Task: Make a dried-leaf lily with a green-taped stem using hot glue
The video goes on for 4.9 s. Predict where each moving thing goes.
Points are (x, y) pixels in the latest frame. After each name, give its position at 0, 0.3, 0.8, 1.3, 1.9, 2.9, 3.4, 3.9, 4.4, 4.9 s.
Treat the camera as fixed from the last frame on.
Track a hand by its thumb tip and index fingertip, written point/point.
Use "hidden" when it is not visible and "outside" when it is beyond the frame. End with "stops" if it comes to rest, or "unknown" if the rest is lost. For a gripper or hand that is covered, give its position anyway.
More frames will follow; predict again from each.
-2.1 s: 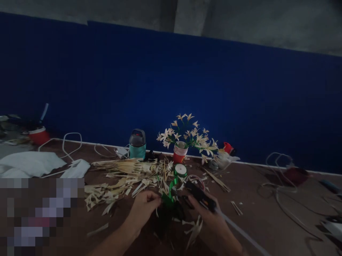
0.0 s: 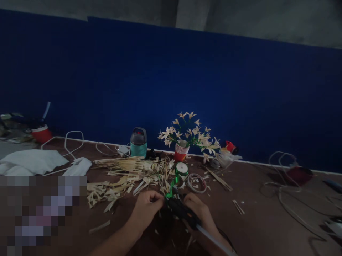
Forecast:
black hot glue gun: (183, 211) (183, 211) (183, 211) (186, 207) (211, 197) (207, 195) stops
right hand: (187, 214)/(186, 217) (186, 212)/(186, 216) (186, 212)/(187, 218) (188, 211)/(188, 213) (200, 198)/(196, 197) (171, 202)/(173, 206) (168, 200)/(170, 207) (173, 195)/(179, 204) (171, 197)/(177, 204) unknown

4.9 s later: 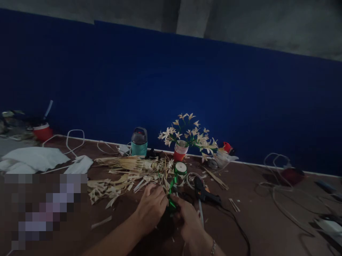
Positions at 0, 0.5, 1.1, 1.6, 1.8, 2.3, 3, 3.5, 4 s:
green ribbon tape: (172, 193) (171, 194) (171, 192) (173, 189) (173, 189) (173, 190) (173, 189) (173, 186) (173, 185)
left hand: (166, 199)/(165, 205) (165, 198)/(165, 203) (162, 192)/(166, 192) (166, 198)/(170, 198) (167, 200)/(170, 199) (169, 200)/(172, 201) (164, 195)/(168, 198) (163, 193)/(165, 195) (166, 195)/(166, 199)

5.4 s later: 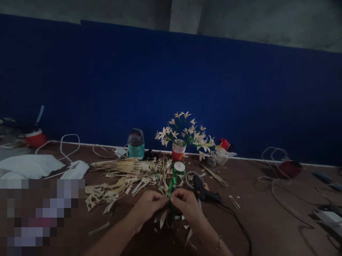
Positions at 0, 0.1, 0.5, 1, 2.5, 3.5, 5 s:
dried-leaf lily: (164, 213) (163, 214) (164, 214) (162, 204) (159, 206) stops
left hand: (171, 197)/(169, 210) (171, 198)/(169, 210) (170, 199)/(167, 208) (164, 194)/(164, 200) (164, 192)/(161, 200) stops
right hand: (169, 197)/(172, 202) (169, 198)/(170, 203) (169, 198)/(167, 201) (171, 193)/(169, 186) (179, 189)/(176, 189) (182, 187)/(183, 193) (185, 184)/(186, 197)

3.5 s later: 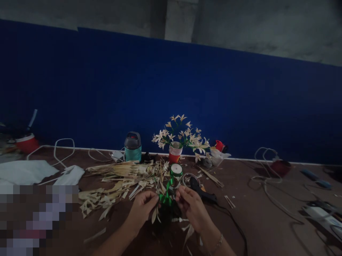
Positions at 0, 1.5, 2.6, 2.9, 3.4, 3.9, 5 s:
black scissors: (176, 205) (176, 205) (176, 205) (179, 200) (181, 202) (199, 211) (171, 201)
left hand: (162, 195)/(159, 205) (161, 195)/(158, 205) (161, 195)/(158, 205) (161, 196)/(159, 204) (160, 193)/(160, 199) (161, 195)/(160, 198) (163, 198)/(160, 202)
right hand: (179, 189)/(180, 195) (182, 186)/(183, 198) (183, 186)/(186, 201) (181, 201)/(178, 192) (189, 206)/(183, 203) (203, 218)/(192, 210) (167, 206)/(166, 192)

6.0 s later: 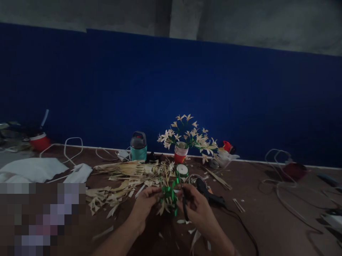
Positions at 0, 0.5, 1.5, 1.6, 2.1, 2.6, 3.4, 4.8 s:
dried-leaf lily: (164, 203) (162, 197) (168, 202) (168, 201) (167, 202) (167, 203) (166, 203) (169, 209)
green ribbon tape: (170, 191) (167, 185) (169, 189) (169, 188) (169, 187) (169, 187) (169, 189) (170, 192)
black scissors: (184, 203) (188, 214) (178, 213) stops
left hand: (165, 193)/(162, 192) (158, 187)/(154, 188) (163, 194)/(158, 194) (163, 193)/(158, 193) (162, 193)/(158, 193) (163, 194)/(158, 194) (160, 192)/(156, 193) (164, 196)/(160, 199)
right hand: (179, 203)/(178, 188) (183, 223)/(176, 214) (170, 220)/(163, 207) (169, 219)/(162, 208) (171, 218)/(163, 208) (169, 217)/(162, 205) (172, 218)/(167, 212) (170, 219)/(162, 203)

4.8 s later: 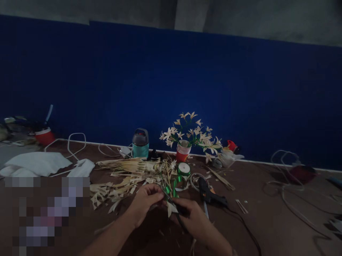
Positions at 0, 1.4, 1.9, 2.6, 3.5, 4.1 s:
dried-leaf lily: (170, 207) (170, 208) (170, 210) (168, 204) (168, 210) (180, 189)
green ribbon tape: (172, 190) (171, 191) (175, 191) (180, 229) stops
black scissors: (178, 209) (179, 210) (178, 209) (186, 205) hidden hidden
right hand: (171, 217)/(163, 201) (172, 218)/(164, 201) (171, 217)/(163, 202) (177, 207)/(176, 195) (171, 200)/(166, 188) (172, 192)/(169, 193)

